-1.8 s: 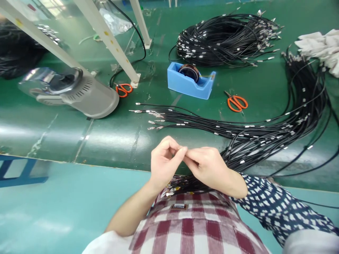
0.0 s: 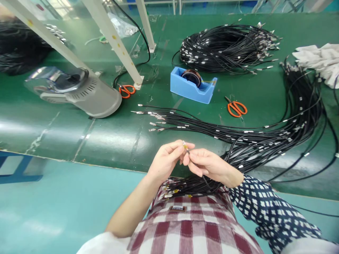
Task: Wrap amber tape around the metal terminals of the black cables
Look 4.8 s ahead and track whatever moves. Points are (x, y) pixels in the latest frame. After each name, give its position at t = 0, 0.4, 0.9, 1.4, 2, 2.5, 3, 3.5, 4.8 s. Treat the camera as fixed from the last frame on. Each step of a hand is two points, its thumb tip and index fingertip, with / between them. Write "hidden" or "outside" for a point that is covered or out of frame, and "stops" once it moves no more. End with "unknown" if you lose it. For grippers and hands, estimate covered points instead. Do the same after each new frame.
black cable with metal terminal: (191, 157) (191, 175) (187, 165) hidden hidden hidden hidden hidden hidden
black cable with metal terminal: hidden hidden hidden hidden hidden hidden (168, 150) (189, 164) (192, 167)
left hand: (186, 145)/(193, 149) (184, 153)/(185, 158) (161, 166)/(164, 156) (158, 148)/(160, 151) (161, 128)/(165, 128) (187, 137)/(186, 139) (159, 155)/(155, 147) (181, 143)/(185, 148) (194, 152)/(199, 159)
right hand: (190, 154)/(185, 166) (183, 166)/(180, 176) (237, 110)/(240, 108) (205, 121)/(205, 120) (180, 134)/(179, 131) (191, 134)/(184, 133) (183, 146)/(185, 144) (195, 168)/(199, 169) (191, 145)/(198, 149)

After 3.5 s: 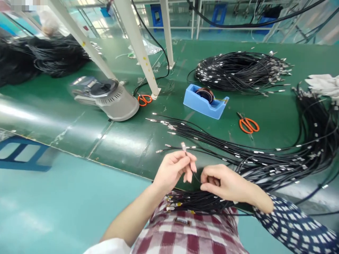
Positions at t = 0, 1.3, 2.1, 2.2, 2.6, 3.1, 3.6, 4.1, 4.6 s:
orange-handled scissors: (247, 124) (247, 124) (247, 124) (245, 121) (252, 129) (258, 182) (256, 195) (255, 200) (257, 204)
black cable with metal terminal: (196, 177) (200, 180) (206, 178) (207, 177) (208, 170) (211, 178) (211, 184) (211, 187) (211, 189)
left hand: (191, 155)/(194, 160) (203, 166)/(206, 173) (204, 163)/(203, 163) (207, 164)/(206, 164) (218, 172)/(219, 172) (221, 180)/(222, 183) (221, 185)/(223, 187) (222, 189)/(225, 192) (223, 191)/(226, 195)
right hand: (202, 182)/(206, 183) (202, 159)/(208, 163) (214, 147)/(216, 152) (238, 130)/(237, 130) (253, 133)/(250, 133) (247, 196)/(257, 185) (249, 191)/(268, 199) (249, 197)/(271, 206) (252, 197)/(273, 209)

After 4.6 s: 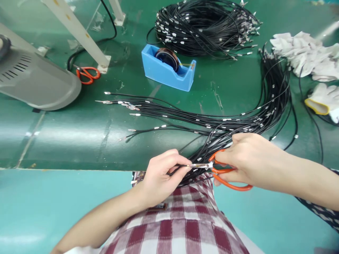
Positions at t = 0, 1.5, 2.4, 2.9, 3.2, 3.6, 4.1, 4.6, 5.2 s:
orange-handled scissors: (220, 169) (223, 144) (217, 104) stops
black cable with metal terminal: (177, 167) (172, 160) (175, 156) (174, 154) (176, 153) (176, 154) (179, 154) (178, 153) (177, 158)
left hand: (189, 165)/(192, 168) (181, 160)/(183, 162) (154, 145)/(160, 153) (155, 144)/(161, 152) (156, 145)/(162, 153) (158, 145)/(163, 152) stops
right hand: (218, 163)/(234, 168) (211, 148)/(213, 153) (193, 60)/(192, 63) (189, 61)/(192, 64) (193, 67)/(197, 69) (194, 71)/(197, 71) (194, 70)/(196, 72) stops

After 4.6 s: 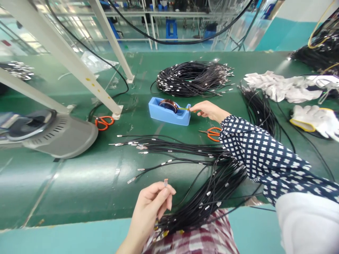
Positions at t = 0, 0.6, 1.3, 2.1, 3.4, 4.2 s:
black cable with metal terminal: (186, 192) (186, 197) (173, 197) (158, 188) (166, 200) (163, 195)
piece of amber tape: hidden (188, 110) (176, 172) (167, 178) (165, 180) (164, 178)
left hand: (169, 187)/(173, 194) (169, 187)/(175, 192) (169, 175)/(170, 170) (169, 178)/(165, 183) (166, 187)/(167, 168) (163, 177)/(162, 178)
right hand: (189, 111)/(191, 112) (190, 111)/(191, 113) (178, 170)/(176, 176) (171, 182)/(169, 176) (164, 181)/(169, 185) (166, 180)/(168, 183)

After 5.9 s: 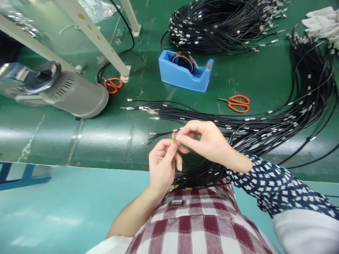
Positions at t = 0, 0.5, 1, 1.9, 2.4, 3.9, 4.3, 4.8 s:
black cable with metal terminal: (175, 155) (176, 154) (174, 157) (188, 161) (188, 162) (185, 168) (187, 173) (185, 169)
piece of amber tape: (175, 140) (173, 138) (172, 139) (174, 138) (175, 138) (179, 146) (178, 145) (182, 148)
left hand: (176, 142)/(178, 146) (174, 140)/(175, 146) (174, 140)/(174, 145) (176, 139)/(178, 147) (177, 140)/(178, 146) (183, 148)/(187, 154) (181, 148)/(184, 155) (184, 151)/(188, 151)
right hand: (178, 138)/(179, 143) (178, 138)/(179, 142) (174, 140)/(179, 146) (177, 137)/(178, 143) (179, 139)/(180, 142) (179, 145)/(179, 145) (182, 139)/(183, 143) (178, 142)/(181, 147)

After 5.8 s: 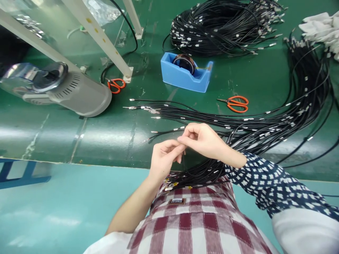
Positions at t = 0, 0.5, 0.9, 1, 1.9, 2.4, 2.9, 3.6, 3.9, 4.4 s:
black cable with metal terminal: (183, 161) (184, 163) (186, 163) (183, 157) (182, 156) (177, 169) hidden hidden hidden hidden
black cable with metal terminal: (163, 133) (163, 133) (163, 133) (163, 133) (163, 133) (170, 131) (180, 135) (192, 152) (186, 160) (190, 161)
piece of amber tape: hidden hidden (175, 142) (174, 139) (174, 143) (164, 159) hidden hidden hidden hidden
left hand: (185, 144)/(185, 150) (185, 147)/(189, 151) (178, 142)/(182, 142) (178, 142)/(180, 140) (179, 144)/(181, 148) (167, 157)/(162, 165) (154, 132)/(157, 127) (183, 135)/(186, 135) (190, 138)/(185, 143) (191, 139)/(187, 146)
right hand: (178, 139)/(185, 144) (177, 141)/(185, 145) (184, 145)/(189, 155) (182, 162)/(190, 167) (182, 164)/(186, 176) (190, 127)/(192, 126) (198, 143)/(202, 147) (204, 163)/(206, 164) (198, 145)/(198, 147) (198, 94)/(197, 98)

